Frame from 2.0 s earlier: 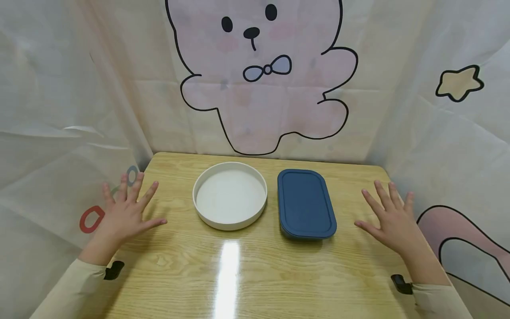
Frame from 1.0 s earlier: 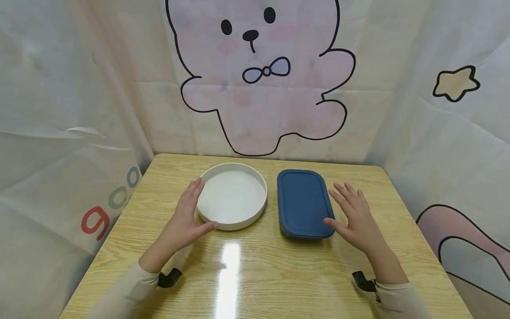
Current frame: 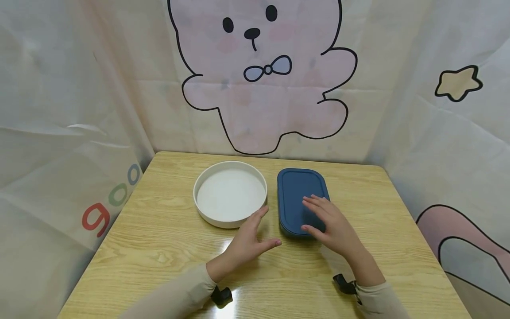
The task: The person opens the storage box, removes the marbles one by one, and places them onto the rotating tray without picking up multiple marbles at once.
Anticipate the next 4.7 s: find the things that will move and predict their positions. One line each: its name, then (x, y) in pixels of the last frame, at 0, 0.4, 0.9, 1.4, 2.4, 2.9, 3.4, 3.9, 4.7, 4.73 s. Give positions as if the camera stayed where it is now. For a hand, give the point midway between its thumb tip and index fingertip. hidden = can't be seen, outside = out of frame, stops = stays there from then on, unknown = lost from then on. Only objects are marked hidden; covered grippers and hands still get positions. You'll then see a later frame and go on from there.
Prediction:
dark blue box lid: (305, 201) (305, 201) (306, 201) (306, 200) (307, 199) (312, 195) (321, 187) (335, 183) (359, 190) (361, 190)
left hand: (277, 224) (284, 224) (288, 221) stops
right hand: (306, 217) (303, 223) (300, 228) (301, 229) (305, 228) (311, 222) (330, 207) (350, 194) (398, 193) (400, 193)

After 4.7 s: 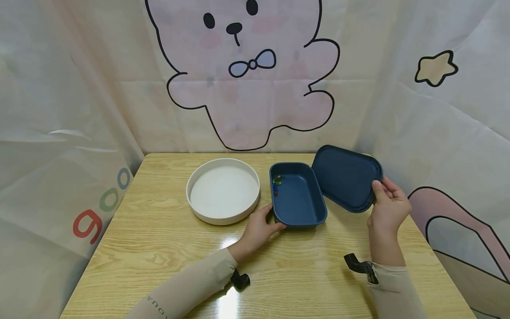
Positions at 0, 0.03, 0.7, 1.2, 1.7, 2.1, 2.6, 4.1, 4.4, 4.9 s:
dark blue box lid: (347, 179) (348, 179) (353, 188) (349, 192) (346, 195) (345, 197) stops
left hand: (284, 213) (284, 213) (284, 213) (285, 213) (285, 213) (284, 212) (278, 209) (223, 202) (210, 199) (198, 195)
right hand: (383, 179) (384, 180) (392, 199) (383, 209) (380, 214) (380, 218) (381, 211) (301, 175) (294, 178) (292, 180)

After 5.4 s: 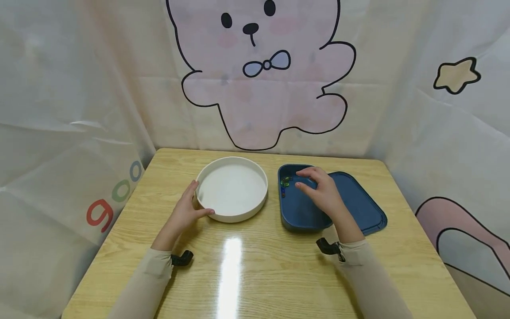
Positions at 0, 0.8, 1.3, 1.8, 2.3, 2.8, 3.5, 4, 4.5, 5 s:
yellow glass marble: hidden hidden hidden hidden (280, 180) (275, 168) (228, 178) (223, 190) stops
right hand: (300, 179) (291, 169) (290, 179) (290, 184) (291, 184) (290, 170) (254, 184) (242, 193) (253, 183) (284, 167)

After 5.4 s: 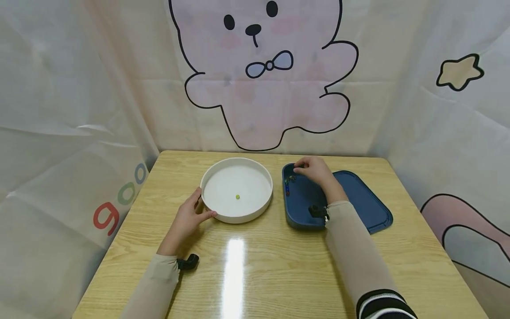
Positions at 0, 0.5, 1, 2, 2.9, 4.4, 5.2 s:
brownish glass marble: hidden hidden (291, 180) (293, 172) (254, 193) (242, 181) (234, 196)
right hand: (298, 168) (296, 179) (295, 183) (295, 172) (259, 194) (246, 182) (262, 170)

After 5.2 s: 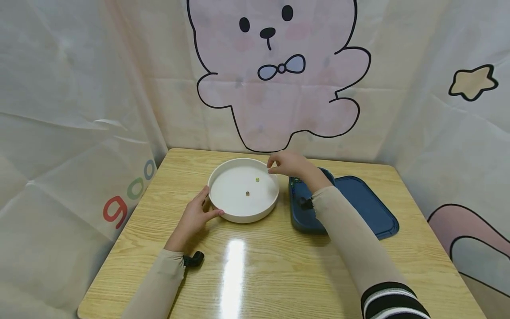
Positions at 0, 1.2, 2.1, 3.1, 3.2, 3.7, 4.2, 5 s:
brownish glass marble: hidden hidden (300, 183) (299, 177) (298, 175) (293, 168) (275, 166) (248, 171)
right hand: (271, 171) (304, 176) (303, 184) (303, 177) (302, 175) (294, 169) (278, 168) (254, 174)

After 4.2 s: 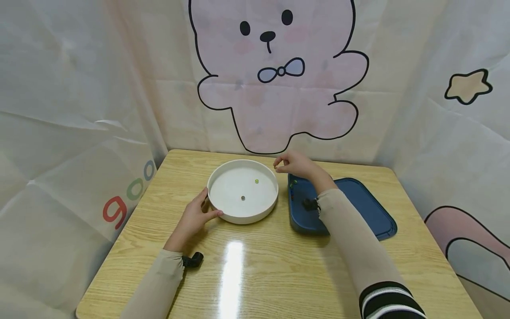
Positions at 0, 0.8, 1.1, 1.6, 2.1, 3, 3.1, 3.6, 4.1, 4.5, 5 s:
brownish glass marble: (276, 167) (249, 173) (245, 174) (251, 184) stops
right hand: (278, 169) (254, 175) (250, 175) (255, 171) (273, 169) (296, 170) (297, 170) (298, 174) (298, 178) (298, 181) (299, 185)

